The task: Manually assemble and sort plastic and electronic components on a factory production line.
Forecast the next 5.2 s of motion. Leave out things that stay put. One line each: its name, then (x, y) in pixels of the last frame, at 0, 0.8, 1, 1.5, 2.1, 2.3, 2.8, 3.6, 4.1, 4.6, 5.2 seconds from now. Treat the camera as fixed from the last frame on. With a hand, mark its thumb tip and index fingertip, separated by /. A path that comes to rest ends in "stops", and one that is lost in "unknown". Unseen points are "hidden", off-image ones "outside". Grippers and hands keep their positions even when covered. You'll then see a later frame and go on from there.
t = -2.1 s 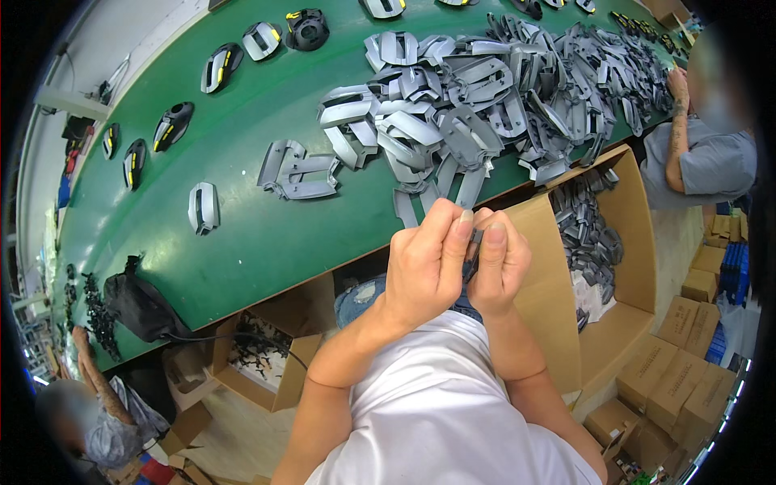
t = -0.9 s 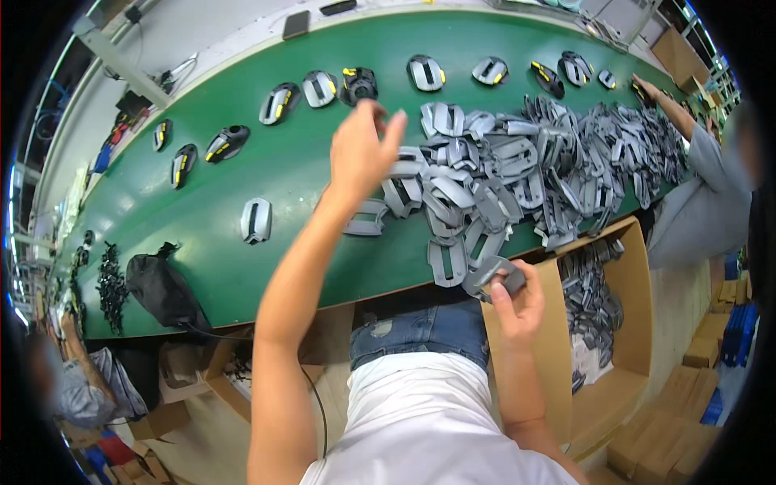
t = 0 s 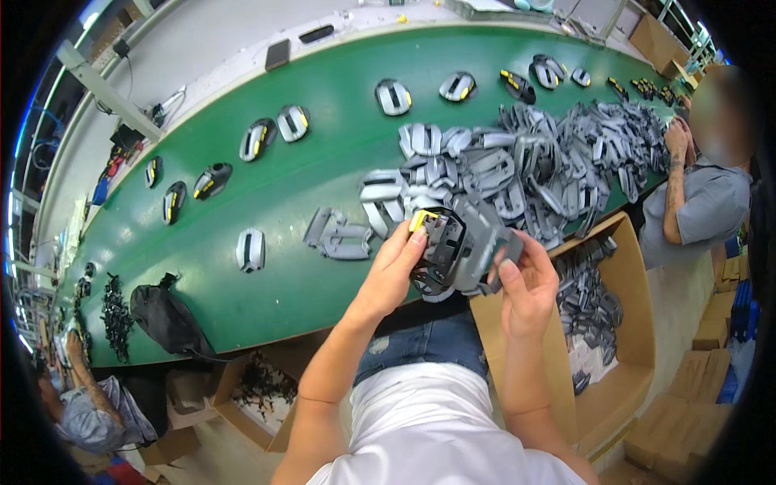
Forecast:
black mouse frame with yellow buttons: (439, 251) (443, 275) (445, 273) (450, 285) (449, 276) (450, 280) (444, 294) (445, 278) (451, 279) (446, 286) (444, 287)
gray slotted mouse cover: (485, 246) (450, 269) (449, 268) (457, 282) (452, 297) (453, 302) (446, 311) (447, 301) (454, 300) (449, 308) (443, 310)
left hand: (424, 227)/(438, 217) (434, 264)/(446, 254) (451, 275)/(449, 263) (443, 284)/(447, 251) (437, 278)/(436, 264) (437, 282)/(439, 268) (427, 277)/(433, 283) (425, 266)/(435, 276) (432, 271)/(439, 267) (423, 277)/(414, 260) (433, 285)/(409, 259)
right hand: (501, 266)/(513, 232) (461, 277)/(475, 240) (461, 278)/(467, 241) (464, 303)/(469, 280) (471, 306)/(469, 267) (467, 305)/(464, 279) (464, 312)/(455, 290) (465, 297)/(463, 277) (468, 304)/(467, 278) (463, 305)/(463, 280) (448, 294)/(457, 285)

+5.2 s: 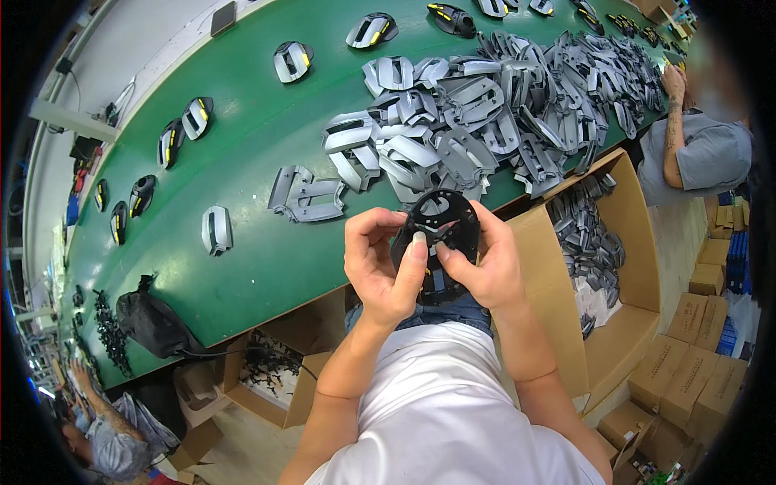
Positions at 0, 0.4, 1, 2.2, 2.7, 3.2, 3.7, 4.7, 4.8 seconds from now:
black mouse frame with yellow buttons: (436, 245) (437, 239) (229, 101) (215, 130) stops
gray slotted mouse cover: (439, 274) (440, 261) (228, 97) (209, 131) stops
gray slotted mouse cover: (350, 131) (350, 131) (350, 131) (450, 242) (460, 274) (470, 274) (468, 272) (451, 281) (451, 281)
left hand: (423, 241)/(392, 213) (412, 223)/(404, 202) (244, 94)/(212, 93) (443, 234)/(436, 231) (453, 239)/(451, 264) (457, 250)/(461, 259) (453, 247)/(457, 258) (451, 246)/(434, 250) (453, 246)/(435, 250)
right hand: (443, 248)/(452, 237) (445, 262)/(450, 235) (478, 241)/(476, 230) (461, 230)/(458, 224) (461, 259)/(465, 270) (492, 246)/(477, 264) (479, 249)/(472, 266) (465, 270)/(462, 266) (465, 270)/(462, 265)

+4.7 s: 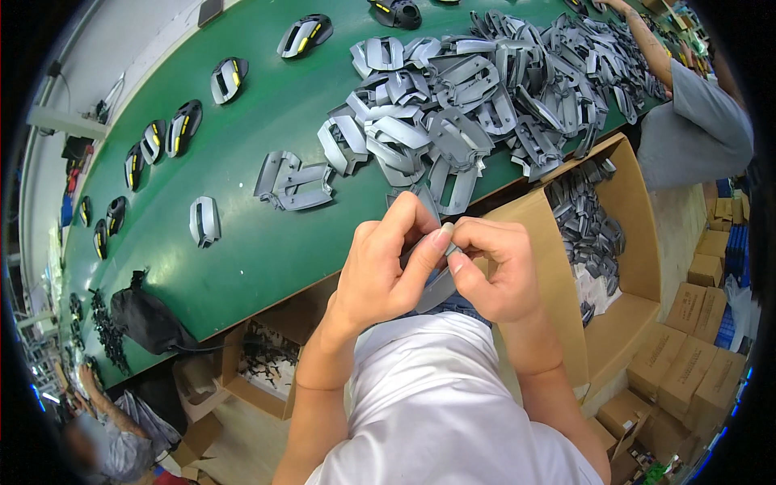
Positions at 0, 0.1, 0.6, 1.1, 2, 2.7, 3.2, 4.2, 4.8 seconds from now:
gray slotted mouse cover: (439, 274) (438, 275) (440, 282) (433, 282) (422, 270) (263, 129) (233, 124) (175, 118) (175, 118)
left hand: (442, 233)/(423, 237) (443, 233)/(424, 238) (444, 239)/(423, 244) (443, 246)/(419, 251) (427, 236)/(413, 245) (264, 111)/(261, 113) (228, 72)/(206, 69) (325, 202)/(282, 158) (320, 200)/(316, 194)
right hand: (457, 258)/(454, 254) (457, 258)/(454, 253) (455, 268)/(455, 265) (453, 272)/(452, 271) (441, 278)/(436, 264) (566, 291)/(564, 292) outside/(640, 478) (642, 464)/(649, 444) (624, 301)/(634, 233)

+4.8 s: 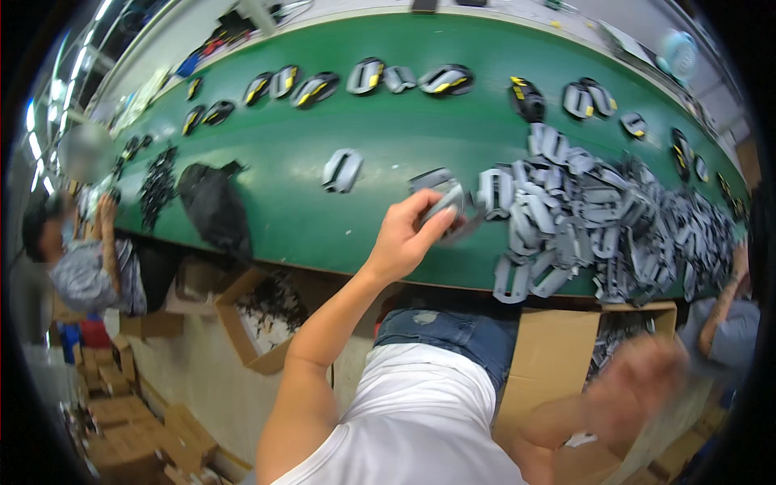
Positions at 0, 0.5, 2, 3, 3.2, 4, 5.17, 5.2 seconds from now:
gray slotted mouse cover: (449, 209) (520, 276) (534, 303) (529, 306) (529, 306) (537, 303) (552, 313) (553, 316)
left hand: (456, 224)/(454, 218) (514, 266)/(519, 258) (533, 277)/(528, 286) (531, 280)/(527, 295) (534, 274)/(528, 289) (541, 289)/(534, 294) (486, 95)/(456, 71) (487, 95)/(458, 70)
right hand: (629, 396)/(653, 355) (526, 297)/(532, 283) (553, 288)/(538, 303) (548, 293)/(533, 307) (542, 292)/(534, 305) (557, 290)/(539, 305) (565, 322)/(575, 296) (563, 322)/(574, 299)

